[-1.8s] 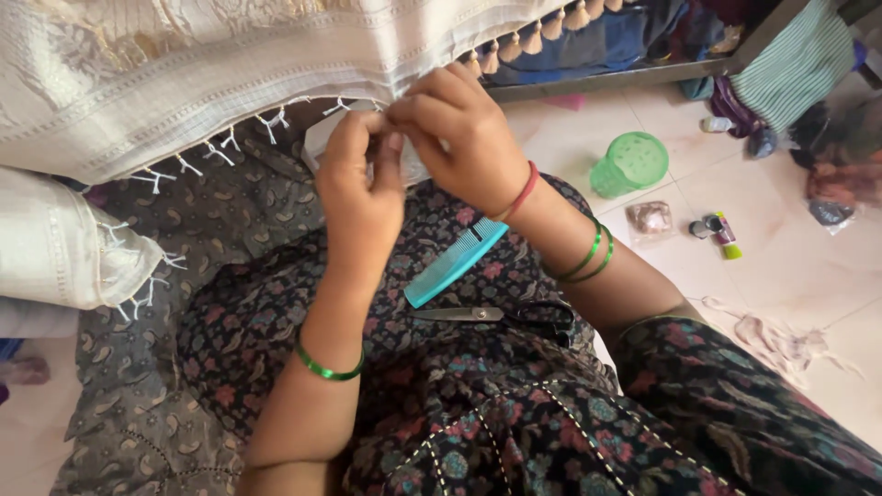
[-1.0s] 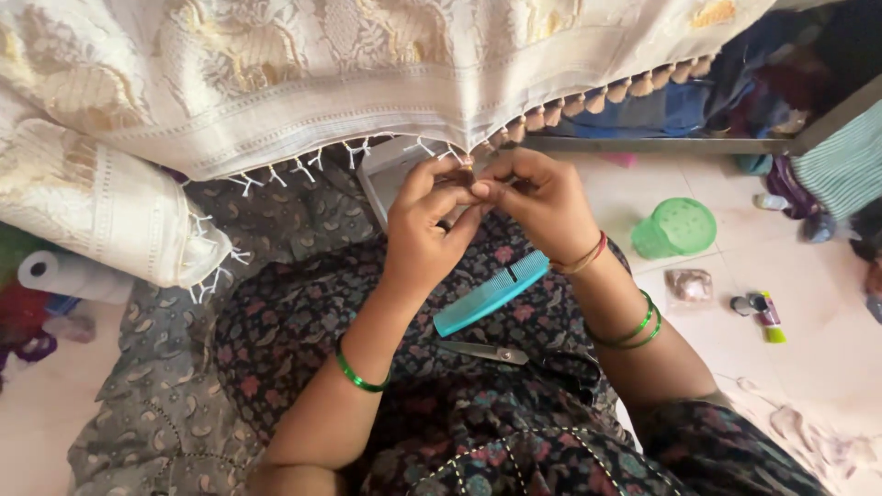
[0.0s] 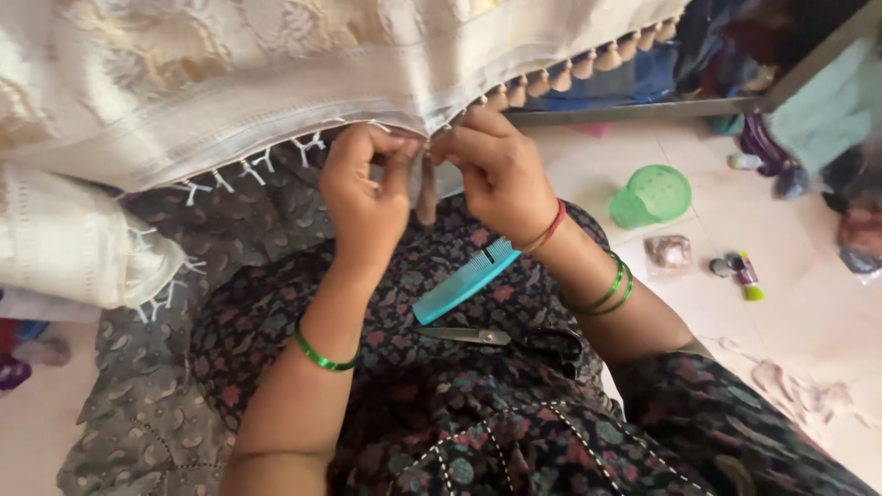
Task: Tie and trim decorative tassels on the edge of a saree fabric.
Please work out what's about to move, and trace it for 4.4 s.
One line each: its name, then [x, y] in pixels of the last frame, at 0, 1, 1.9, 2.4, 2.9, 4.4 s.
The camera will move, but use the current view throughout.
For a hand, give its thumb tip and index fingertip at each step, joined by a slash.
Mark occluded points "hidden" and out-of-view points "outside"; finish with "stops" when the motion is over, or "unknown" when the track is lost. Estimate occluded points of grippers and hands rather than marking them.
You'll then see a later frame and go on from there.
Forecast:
pink silk thread bundle: [427, 190] [426, 195] [428, 205] [439, 194] [440, 195] [424, 208]
left hand: [409, 143]/[399, 152] [409, 155]/[406, 158] [409, 164]/[399, 161] [432, 164]/[428, 159] [442, 170]/[436, 167] [405, 161]/[392, 166]
right hand: [465, 158]/[438, 155] [432, 153]/[420, 123] [421, 166]/[412, 141] [450, 167]/[444, 144] [501, 147]/[504, 126] [464, 160]/[467, 149]

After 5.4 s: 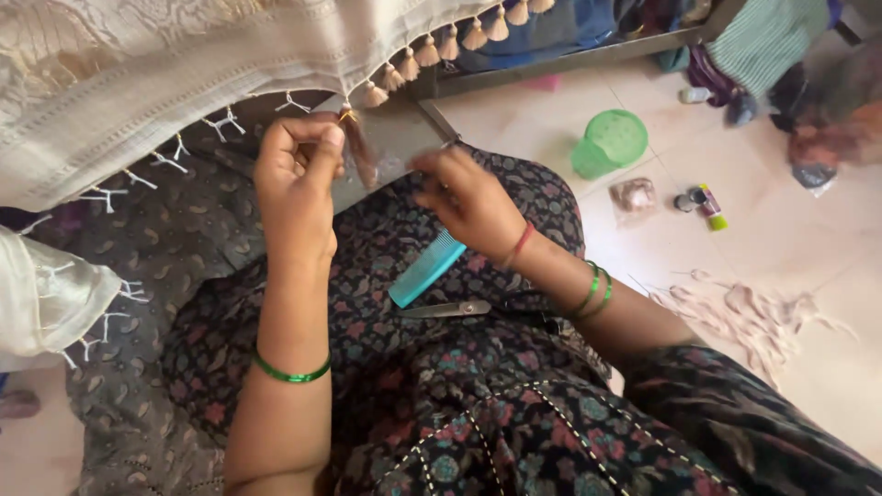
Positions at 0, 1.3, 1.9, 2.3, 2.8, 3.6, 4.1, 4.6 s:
black-handled metal scissors: [485, 307] [526, 235] [456, 211] [455, 209] [447, 206] [428, 227] [453, 206] [490, 122]
pink silk thread bundle: [360, 149] [369, 156] [356, 173] [357, 168] [359, 174] [347, 175] [344, 167] [351, 145]
left hand: [339, 134]/[330, 136] [346, 104]/[338, 103] [330, 123]/[328, 131] [337, 125]/[334, 133] [339, 126]/[336, 133] [312, 131]/[314, 134] [315, 98]/[317, 96] [345, 94]/[356, 88]
right hand: [426, 205]/[416, 176] [532, 302]/[531, 278] [456, 272]/[489, 254] [451, 268]/[490, 258] [445, 262]/[483, 250] [461, 286]/[468, 275] [488, 264]/[495, 247] [530, 191]/[559, 148]

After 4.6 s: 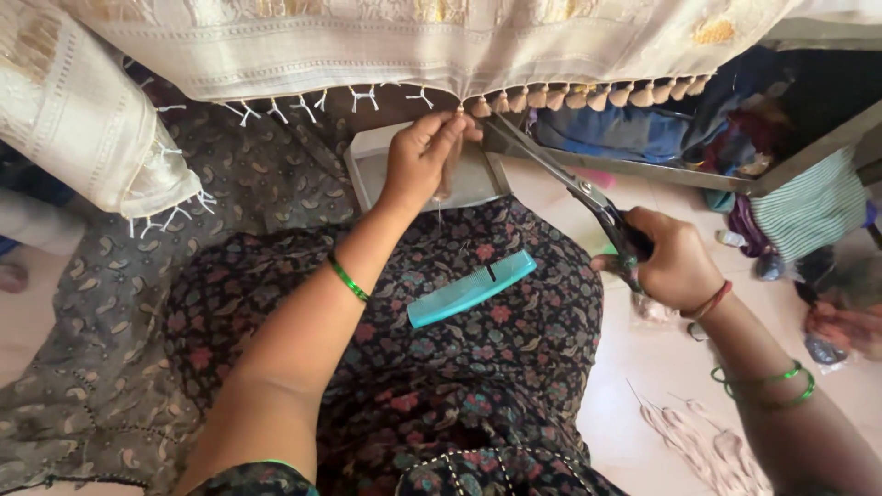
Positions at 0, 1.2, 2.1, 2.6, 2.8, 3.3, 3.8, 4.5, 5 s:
black-handled metal scissors: [587, 196] [534, 156] [530, 314] [500, 356] stops
pink silk thread bundle: [446, 168] [455, 153] [424, 182] [498, 265] [443, 257] [484, 185] [467, 190] [593, 199] [503, 239]
left hand: [462, 126]/[471, 124] [461, 141]/[473, 151] [429, 164]/[441, 168] [488, 217]/[506, 230] [423, 199]/[444, 207] [447, 173]/[436, 164] [478, 229]/[468, 183] [410, 256]/[397, 259] [489, 273]/[485, 268]
right hand: [590, 267]/[627, 241] [554, 223]/[599, 183] [556, 354]/[566, 326] [463, 310]/[459, 272] [464, 303]/[454, 268] [515, 185]/[512, 181] [477, 202]/[477, 173] [718, 148]/[726, 144] [535, 213]/[538, 204]

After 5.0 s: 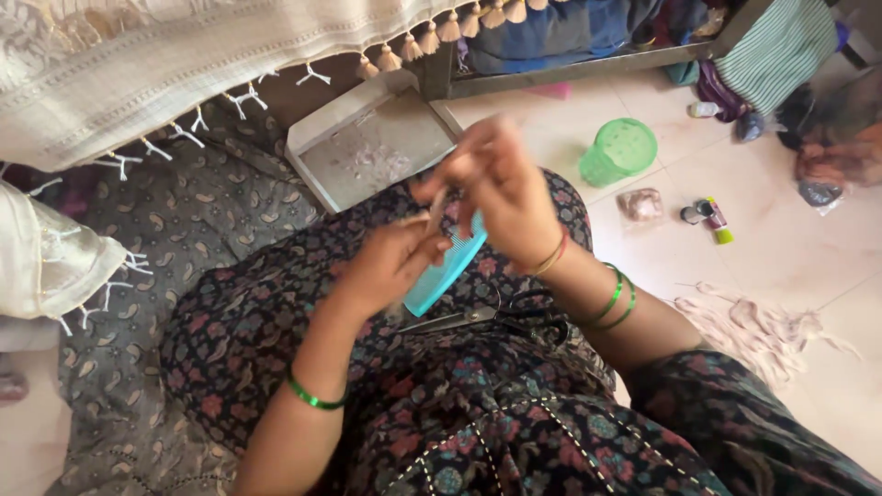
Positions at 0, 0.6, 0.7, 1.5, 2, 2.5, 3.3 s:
pink silk thread bundle: [438, 209] [500, 207] [508, 206] [559, 204] [547, 190] [533, 187] [501, 180]
left hand: [442, 246]/[439, 240] [321, 159]/[299, 120] [326, 122]/[305, 78] [378, 103]/[395, 98] [313, 72]/[386, 97] [366, 86]/[411, 100] [412, 225]/[413, 230]
right hand: [453, 175]/[454, 165] [633, 139]/[638, 118] [562, 181]/[556, 173] [505, 218]/[508, 215] [538, 189]/[543, 188] [549, 94]/[558, 90] [677, 73]/[647, 76]

